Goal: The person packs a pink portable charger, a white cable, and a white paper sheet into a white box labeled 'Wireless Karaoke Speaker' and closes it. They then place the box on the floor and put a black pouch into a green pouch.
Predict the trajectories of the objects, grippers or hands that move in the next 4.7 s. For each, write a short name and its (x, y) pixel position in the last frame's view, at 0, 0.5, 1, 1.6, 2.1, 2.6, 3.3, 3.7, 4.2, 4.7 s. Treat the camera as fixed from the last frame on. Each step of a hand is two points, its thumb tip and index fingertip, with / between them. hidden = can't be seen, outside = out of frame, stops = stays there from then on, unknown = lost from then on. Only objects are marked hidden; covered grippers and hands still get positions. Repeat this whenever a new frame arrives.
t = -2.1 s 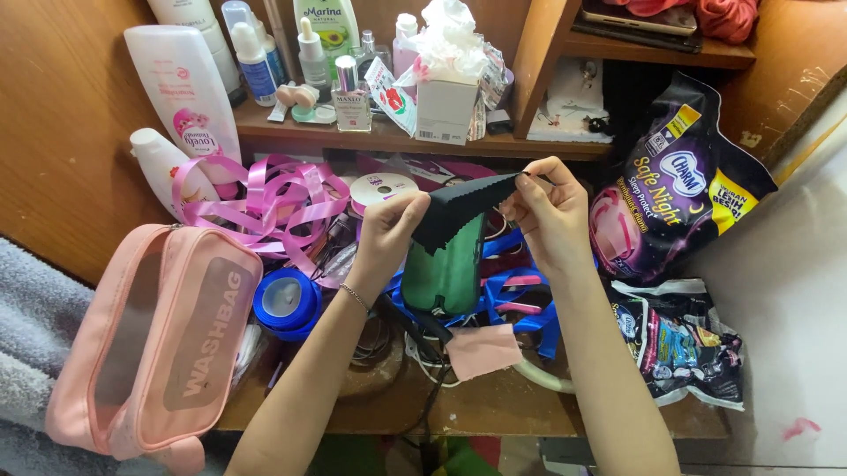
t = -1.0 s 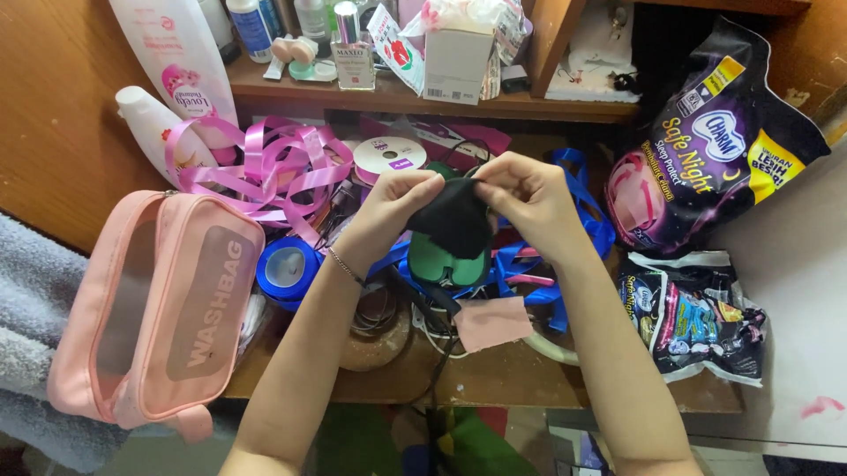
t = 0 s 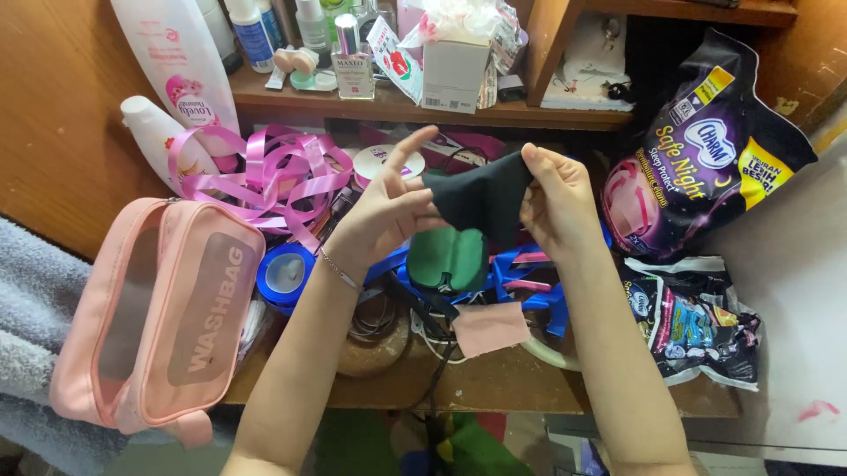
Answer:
black cleaning cloth: (483, 194) (461, 173) (458, 183) (464, 203) (462, 207) (468, 204) (459, 215) (460, 218) (468, 243) (457, 244)
left hand: (429, 197)/(426, 137) (420, 167)/(401, 126) (413, 160)/(394, 137) (441, 179)/(436, 171) (462, 202)/(448, 177) (458, 190)/(457, 167) (450, 200)/(460, 192) (455, 206)/(463, 198) (468, 236)/(478, 232) (418, 275)/(426, 264)
right hand: (529, 155)/(520, 172) (504, 161)/(501, 157) (496, 165)/(499, 156) (473, 203)/(478, 170) (460, 206)/(463, 156) (466, 186)/(481, 161) (473, 207)/(475, 201) (472, 195)/(480, 188) (499, 244)/(504, 249) (507, 326)/(506, 320)

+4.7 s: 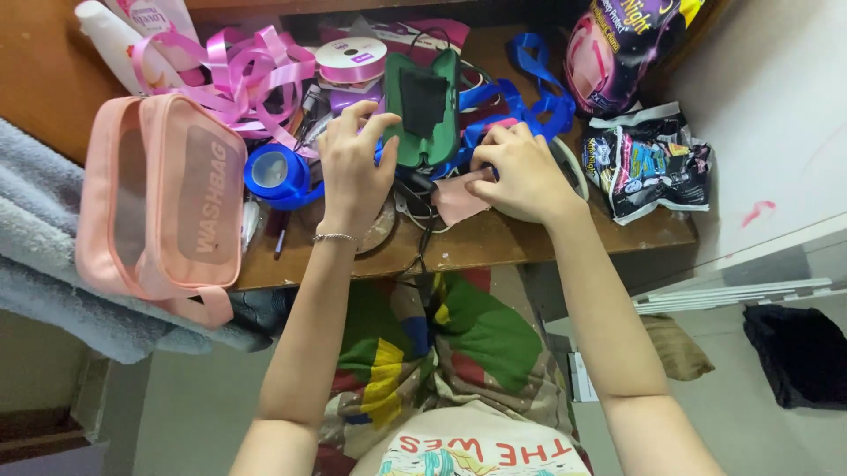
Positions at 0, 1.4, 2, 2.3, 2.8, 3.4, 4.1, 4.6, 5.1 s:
pink cleaning cloth: (459, 197) (413, 55) (398, 75) (395, 72) (398, 46) hidden hidden hidden hidden
green glasses case: (422, 111) (409, 77) (391, 57) (395, 56) (405, 39) (410, 43) (406, 52) (492, 5) (511, 14)
left hand: (392, 141)/(396, 124) (374, 28)/(375, 8) (359, 25)/(359, 13) (366, 18)/(367, 6) (350, 14)/(376, 9) (389, 48)/(386, 14) (378, 41)/(380, 17) (377, 34)/(371, 0) (383, 39)/(391, 27)
right hand: (480, 181)/(479, 177) (435, 29)/(413, 21) (408, 110)/(394, 45) (415, 95)/(414, 72) (417, 57)/(435, 18) (417, 54)/(438, 3) (421, 49)/(430, 24) (495, 5)/outside (509, 22)/outside

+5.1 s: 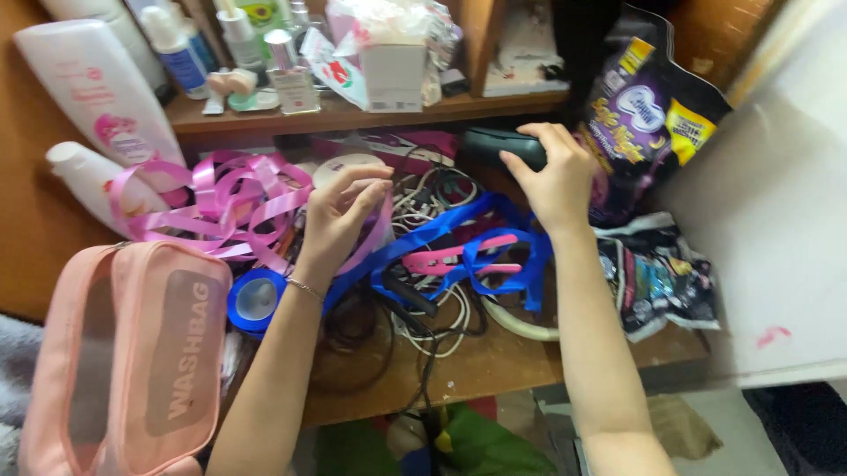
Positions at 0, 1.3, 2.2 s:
green glasses case: (507, 149) (692, 271) (701, 282)
left hand: (381, 185)/(389, 173) (665, 332)/(684, 280) (670, 336)/(680, 284)
right hand: (505, 157)/(518, 133) (683, 292)/(697, 285) (704, 309)/(705, 287)

